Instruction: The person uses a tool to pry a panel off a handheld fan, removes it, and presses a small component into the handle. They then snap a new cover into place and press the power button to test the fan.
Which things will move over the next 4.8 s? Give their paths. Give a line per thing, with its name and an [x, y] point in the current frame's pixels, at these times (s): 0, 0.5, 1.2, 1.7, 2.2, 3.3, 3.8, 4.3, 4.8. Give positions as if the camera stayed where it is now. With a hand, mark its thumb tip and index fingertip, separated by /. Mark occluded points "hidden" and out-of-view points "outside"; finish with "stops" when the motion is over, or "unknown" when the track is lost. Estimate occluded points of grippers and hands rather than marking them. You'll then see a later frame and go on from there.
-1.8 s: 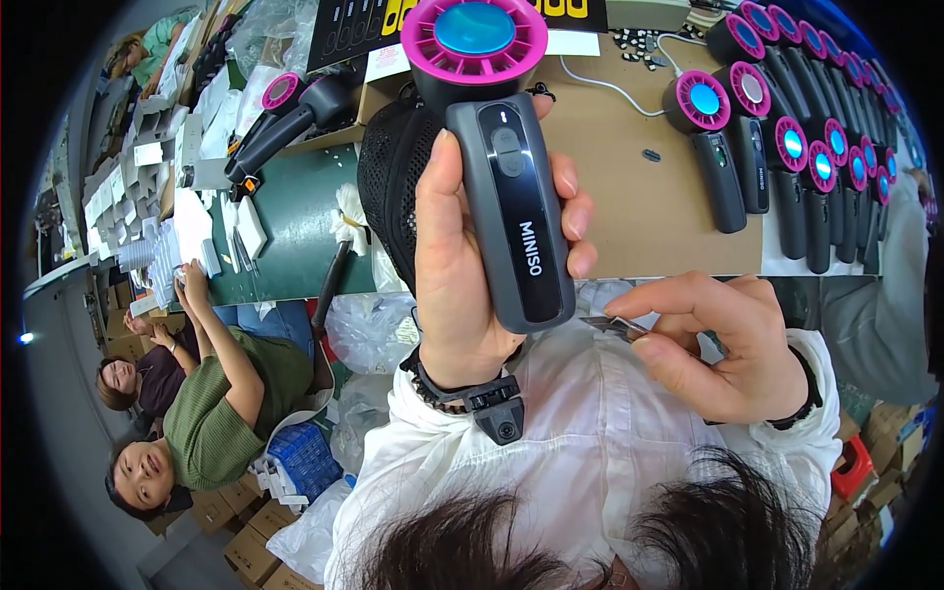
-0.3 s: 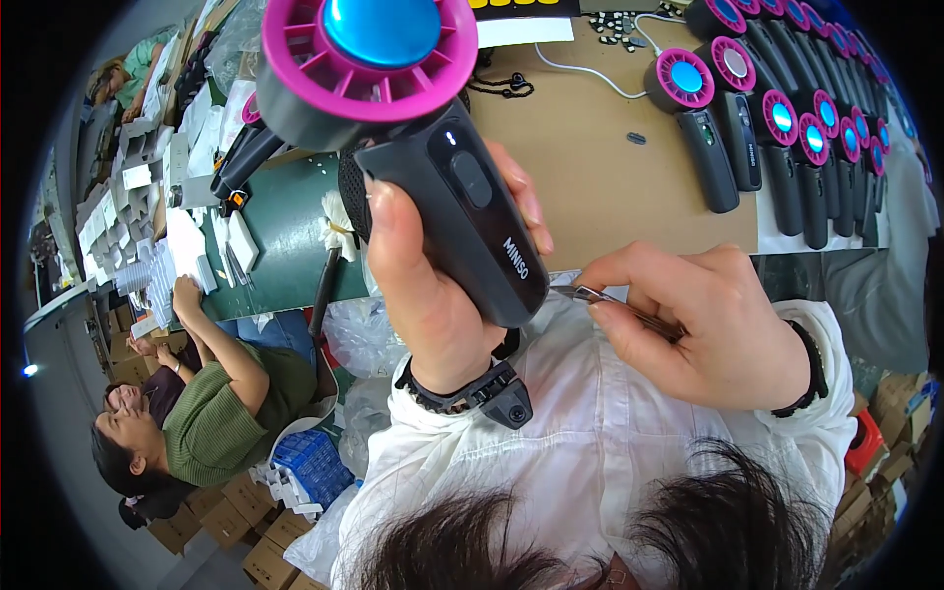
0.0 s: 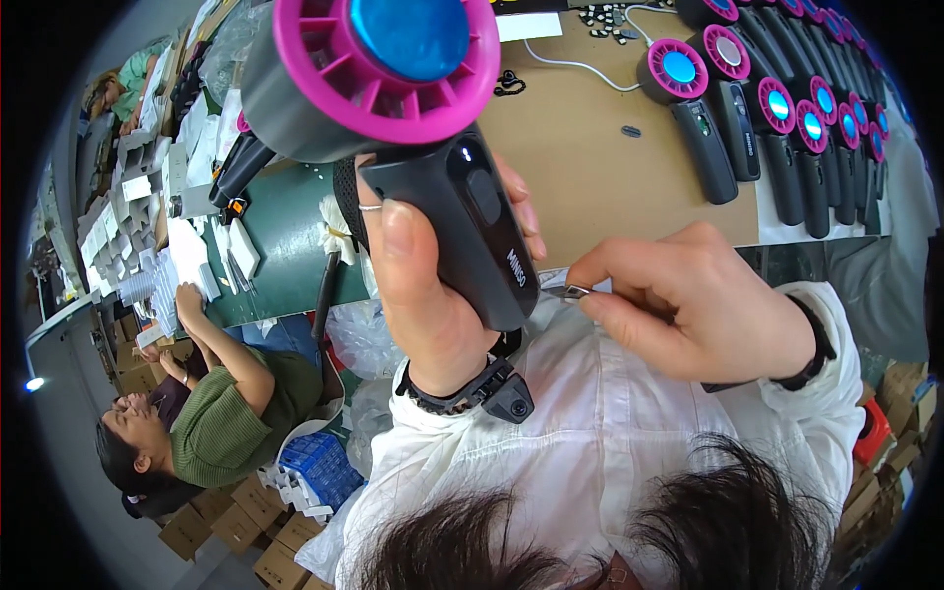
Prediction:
black handheld fan with pink and blue head: [432, 167] [462, 164] [452, 154] [445, 152] [443, 153] [383, 174] [347, 177] [379, 154] [375, 172]
metal tweezers: [627, 301] [629, 302] [607, 290] [601, 286] [601, 287] [533, 306] [522, 288] [523, 273] [531, 308]
left hand: [360, 212]/[439, 130] [374, 204]/[461, 119] [364, 179]/[480, 111] [368, 176]/[466, 101] [368, 172]/[466, 100] [305, 199]/[415, 72] [283, 221]/[363, 81] [314, 182]/[398, 71] [313, 210]/[407, 87]
right hand: [608, 303]/[593, 281] [606, 305]/[595, 297] [581, 297]/[570, 297] [580, 289]/[574, 288] [569, 293]/[560, 299] [590, 318]/[590, 311] [572, 293]/[566, 292] [571, 281]/[576, 280] [572, 319]/[574, 314]

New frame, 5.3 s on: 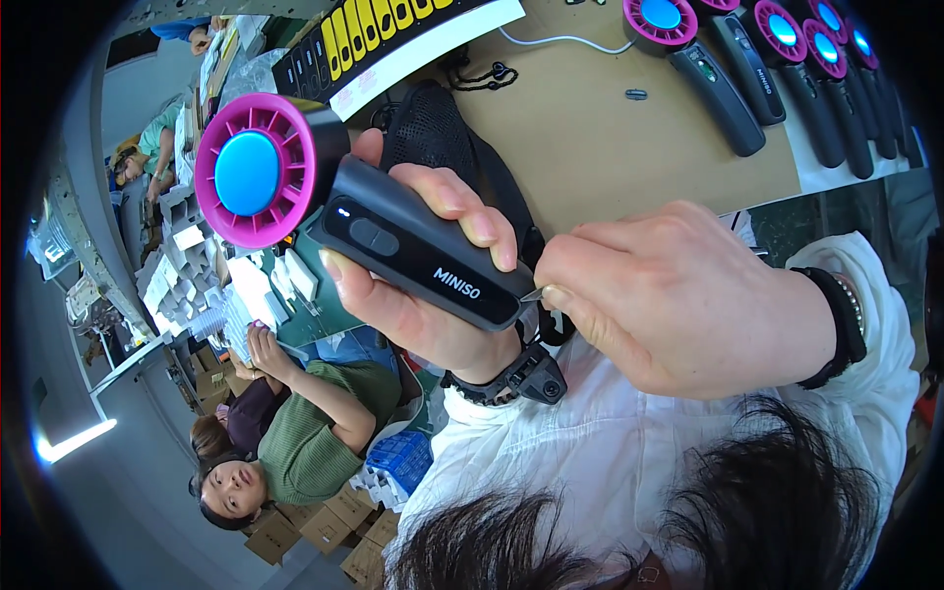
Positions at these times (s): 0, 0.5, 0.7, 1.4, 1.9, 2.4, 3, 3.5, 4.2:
black handheld fan with pink and blue head: [356, 215] [353, 224] [352, 228] [352, 227] [353, 226] [362, 215] [382, 200] [380, 199] [326, 288]
metal tweezers: [538, 295] [554, 291] [557, 292] [556, 289] [558, 288] [548, 290] [552, 288] [549, 285] [529, 326]
right hand: [580, 306]/[581, 296] [570, 320]/[584, 295] [568, 319]/[586, 294] [559, 310]/[583, 290] [571, 305]/[582, 293] [581, 306]/[587, 295] [585, 303]/[591, 292] [583, 297]/[589, 292] [577, 338]/[580, 328]

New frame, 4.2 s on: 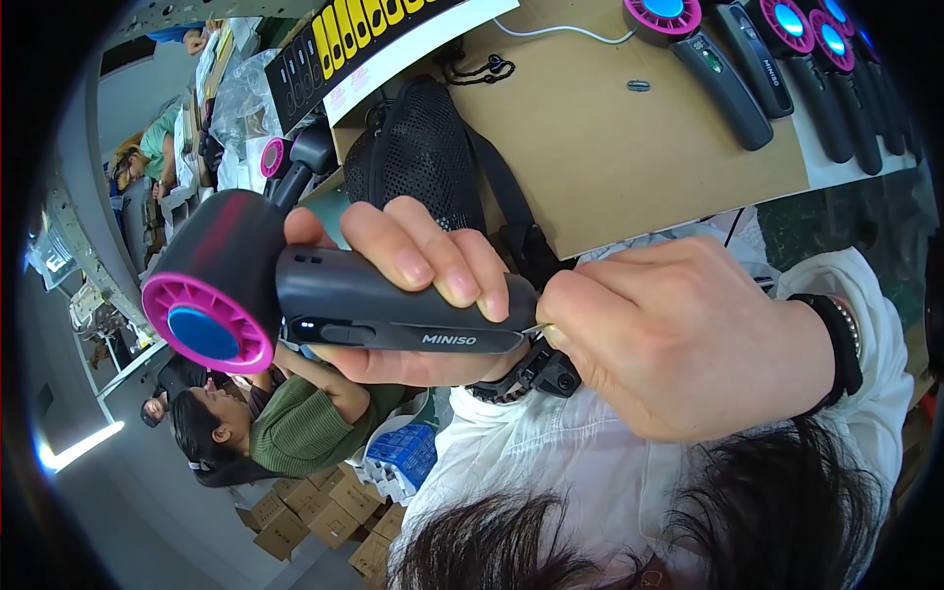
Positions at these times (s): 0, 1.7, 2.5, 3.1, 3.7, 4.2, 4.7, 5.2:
black handheld fan with pink and blue head: [327, 295] [352, 231] [403, 192] [341, 252] [329, 298] [331, 310] [334, 389] [331, 390]
metal tweezers: [538, 329] [544, 300] [609, 283] [629, 314] [568, 319] [570, 308] [563, 311] [554, 309]
left hand: [305, 361]/[276, 208] [307, 292]/[346, 141] [343, 214]/[403, 107] [313, 316]/[347, 161] [299, 377]/[268, 226] [313, 398]/[267, 247] [362, 476]/[254, 345] [365, 480]/[254, 352]
right hand: [587, 341]/[590, 331] [600, 313]/[613, 308] [631, 294]/[615, 295] [624, 323]/[612, 299] [608, 324]/[599, 306] [611, 318]/[604, 303] [626, 322]/[609, 309] [630, 312]/[596, 288]

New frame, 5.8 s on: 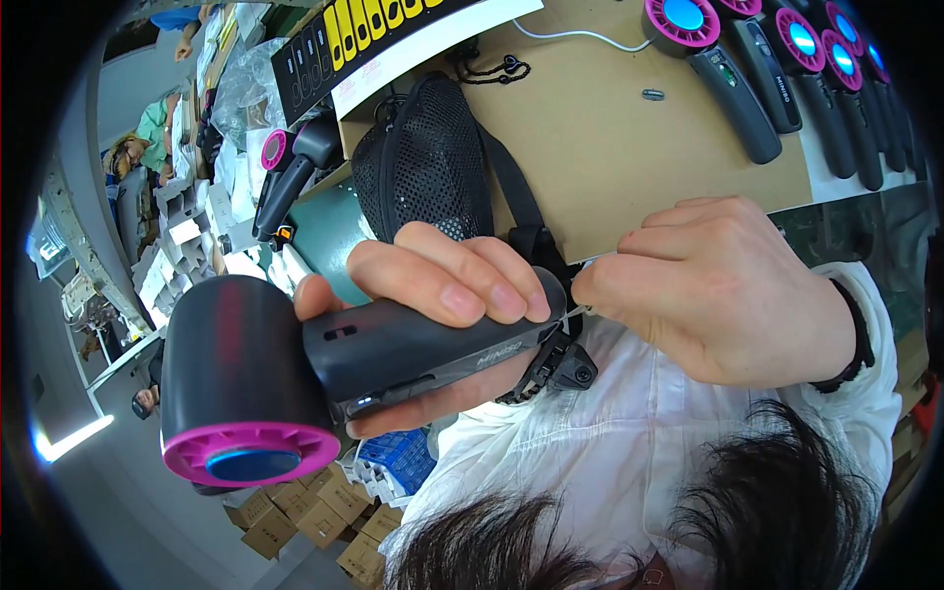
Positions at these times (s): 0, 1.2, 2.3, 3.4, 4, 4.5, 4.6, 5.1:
black handheld fan with pink and blue head: [347, 361] [370, 352] [387, 253] [358, 333] [358, 347] [389, 417] [397, 428] [395, 427]
left hand: [346, 445]/[265, 285] [362, 442]/[292, 273] [323, 319]/[356, 158] [337, 412]/[291, 259] [345, 429]/[286, 271] [405, 490]/[283, 379] [419, 502]/[293, 410] [424, 500]/[321, 403]
right hand: [637, 310]/[620, 294] [644, 309]/[627, 294] [624, 303]/[620, 300] [633, 331]/[630, 315] [634, 322]/[635, 307] [644, 325]/[634, 304] [648, 329]/[635, 307] [647, 321]/[625, 305]

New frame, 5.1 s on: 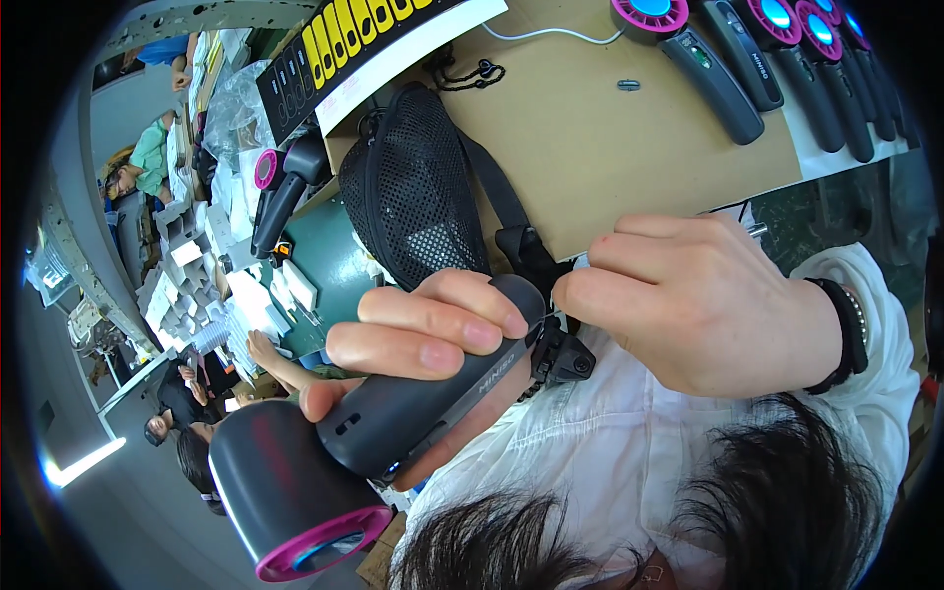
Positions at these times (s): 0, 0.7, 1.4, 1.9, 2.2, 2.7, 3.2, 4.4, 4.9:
black handheld fan with pink and blue head: [366, 428] [355, 338] [377, 317] [385, 324] [388, 328] [379, 307] [384, 200] [300, 260] [307, 267]
metal tweezers: [552, 313] [578, 300] [609, 284] [621, 285] [629, 284] [642, 283] hidden [500, 167] [500, 167]
left hand: [404, 500]/[290, 405] [353, 430]/[289, 263] [368, 413]/[330, 235] [394, 428]/[354, 225] [399, 431]/[361, 223] [386, 417]/[372, 208] [506, 320]/[398, 144] [432, 355]/[290, 185] [438, 369]/[291, 188]
right hand: [625, 312]/[597, 297] [609, 309]/[614, 298] [594, 298]/[626, 290] [602, 290]/[624, 285] [606, 288]/[624, 284] [610, 289]/[628, 284] [602, 273]/[624, 290] [560, 308]/[497, 270] [573, 327]/[509, 346]

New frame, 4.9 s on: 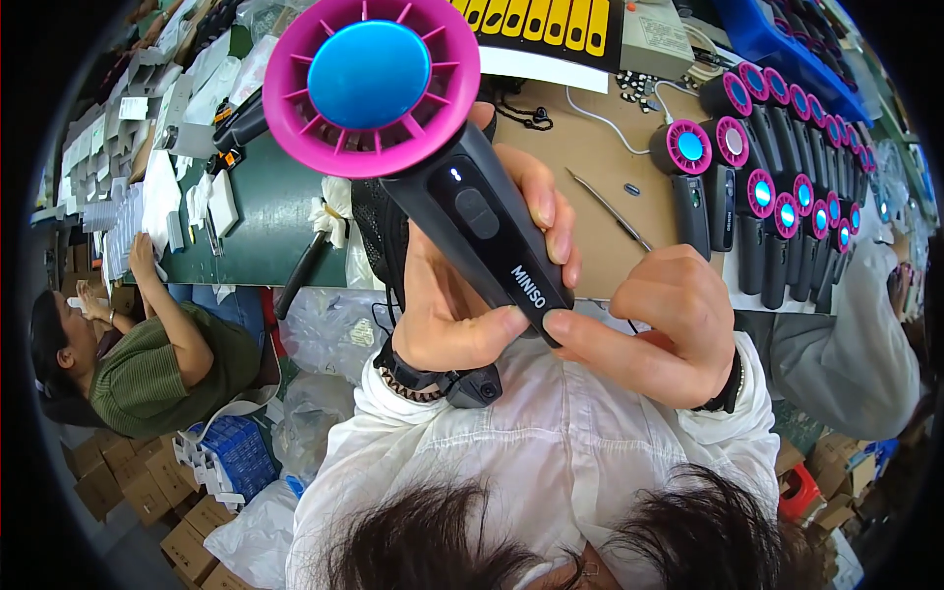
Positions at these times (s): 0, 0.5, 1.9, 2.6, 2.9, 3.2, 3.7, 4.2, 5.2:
black handheld fan with pink and blue head: [434, 170] [457, 162] [547, 191] [549, 193] [558, 196] [569, 197] stops
left hand: [516, 326]/[461, 96] [497, 315]/[487, 94] [529, 298]/[581, 156] [530, 297]/[586, 163] [539, 298]/[586, 184] [521, 289]/[591, 187] [537, 290]/[610, 186] [536, 294]/[603, 189] [528, 304]/[613, 186]
right hand: [578, 338]/[569, 328] [571, 348]/[588, 308] [597, 327]/[587, 295] [589, 335]/[589, 299] [592, 333]/[595, 298] [589, 320]/[595, 294] [608, 325]/[603, 312] [614, 312]/[606, 310] [610, 286]/[603, 282]

